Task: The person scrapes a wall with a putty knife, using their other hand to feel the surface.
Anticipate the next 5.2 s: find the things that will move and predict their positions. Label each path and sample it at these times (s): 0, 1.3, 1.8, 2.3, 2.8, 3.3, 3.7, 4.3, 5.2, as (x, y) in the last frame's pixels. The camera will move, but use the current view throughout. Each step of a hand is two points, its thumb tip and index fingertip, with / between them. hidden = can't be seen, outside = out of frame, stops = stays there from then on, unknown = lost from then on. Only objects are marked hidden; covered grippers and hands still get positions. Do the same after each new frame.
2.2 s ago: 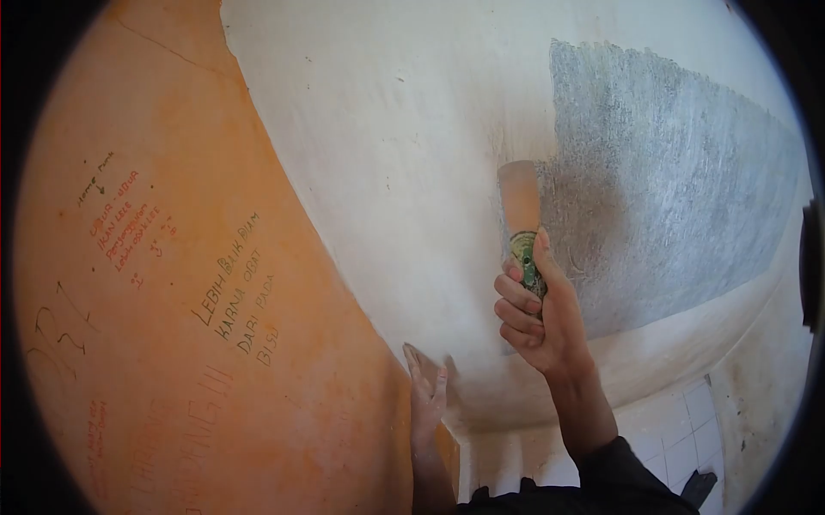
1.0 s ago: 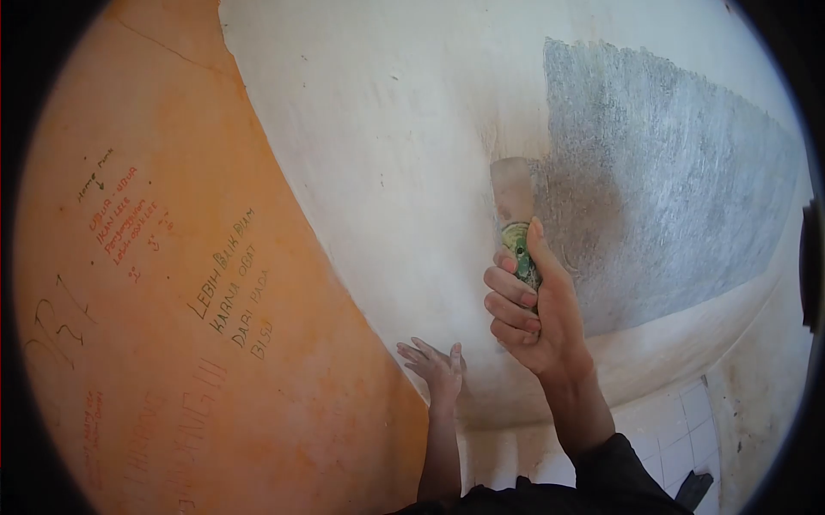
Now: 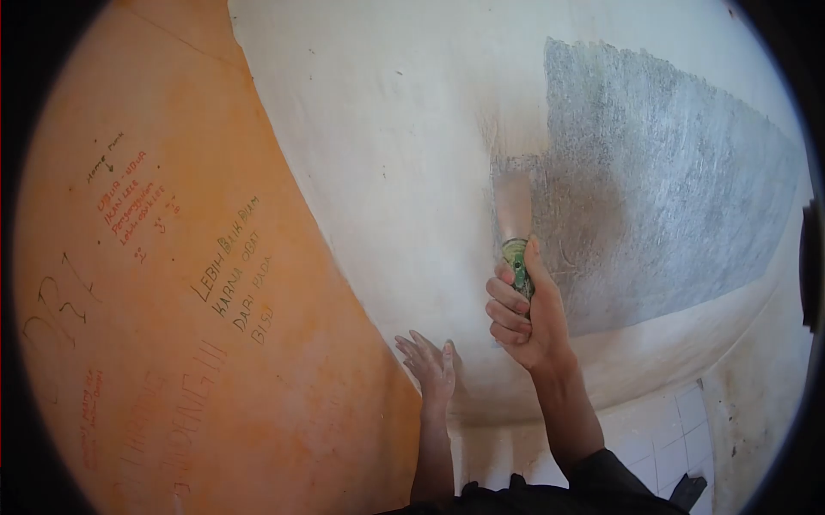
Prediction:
putty knife with green handle: (516, 242) (518, 228) (510, 225) (501, 222) (495, 219) (504, 233) (528, 220) (530, 187) (557, 239)

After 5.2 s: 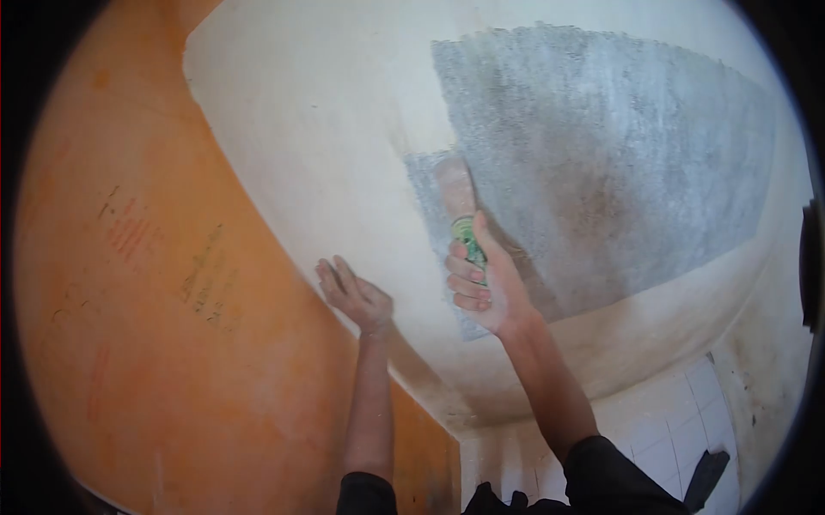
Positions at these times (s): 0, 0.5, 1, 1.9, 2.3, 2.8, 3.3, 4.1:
putty knife with green handle: (464, 221) (447, 154) (475, 226) (472, 218) (473, 203) (463, 204) (467, 233) (443, 210)
left hand: (361, 278)/(334, 259) (362, 282)/(337, 259) (355, 281)/(335, 258) (354, 285)/(335, 260) (354, 285)/(336, 259) (354, 283)/(337, 258) (357, 282)/(336, 260) (389, 300)/(337, 284)
right hand: (479, 207)/(463, 249) (469, 161)/(453, 203) (491, 212)/(481, 252) (487, 198)/(473, 238) (491, 199)/(481, 241) (486, 191)/(467, 230) (485, 219)/(468, 260) (462, 198)/(443, 240)

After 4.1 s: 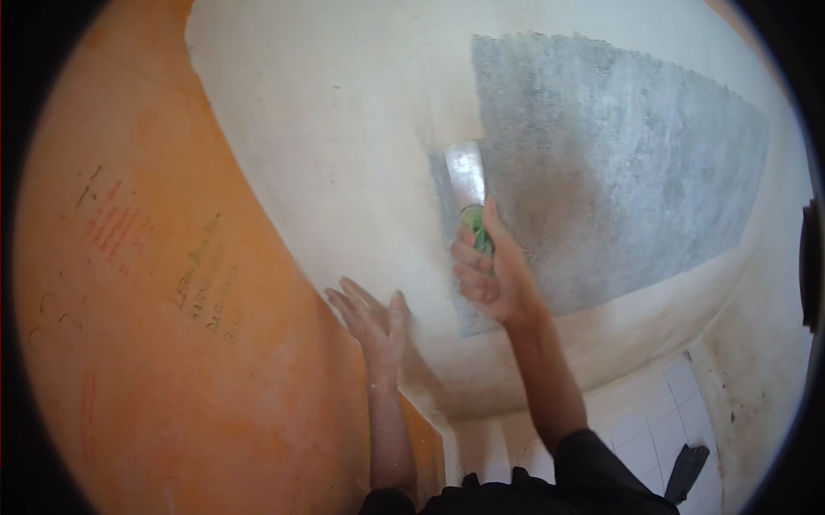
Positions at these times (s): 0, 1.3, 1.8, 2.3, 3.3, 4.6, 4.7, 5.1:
putty knife with green handle: (473, 211) (474, 219) (475, 197) (486, 161) (464, 236) (465, 209) (473, 228) (464, 214)
left hand: (397, 299)/(341, 282) (408, 322)/(361, 303) (409, 320)/(362, 302) (412, 323)/(371, 306) (463, 252)/(483, 256) (445, 220)/(483, 225) (448, 229)/(485, 237) (433, 210)/(473, 216)
right hand: (492, 200)/(473, 242) (496, 216)/(478, 255) (497, 184)/(477, 226) (509, 174)/(494, 213) (565, 248)/(549, 243) (591, 271)/(619, 251) stops

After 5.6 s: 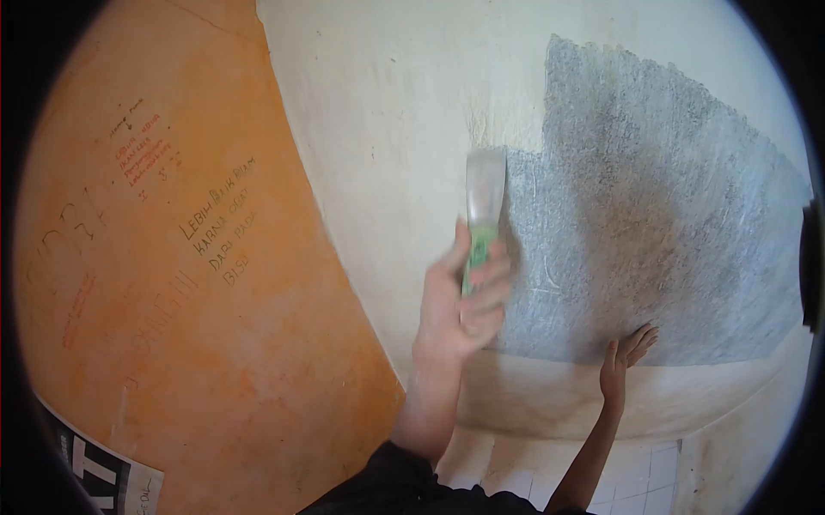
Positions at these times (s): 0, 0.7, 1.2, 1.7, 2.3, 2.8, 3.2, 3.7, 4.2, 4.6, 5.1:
putty knife with green handle: (483, 229) (484, 240) (482, 186) (485, 218) (482, 232) (477, 149) (476, 211) (482, 223) (474, 141) (475, 211) (487, 245)
left hand: (460, 229)/(488, 252) (458, 224)/(487, 249) (460, 196)/(485, 216) (463, 205)/(479, 234) (459, 219)/(476, 250) (458, 165)/(473, 193) (456, 204)/(466, 239) (461, 202)/(477, 234) (459, 152)/(476, 181) (456, 201)/(467, 232) (465, 223)/(483, 257)

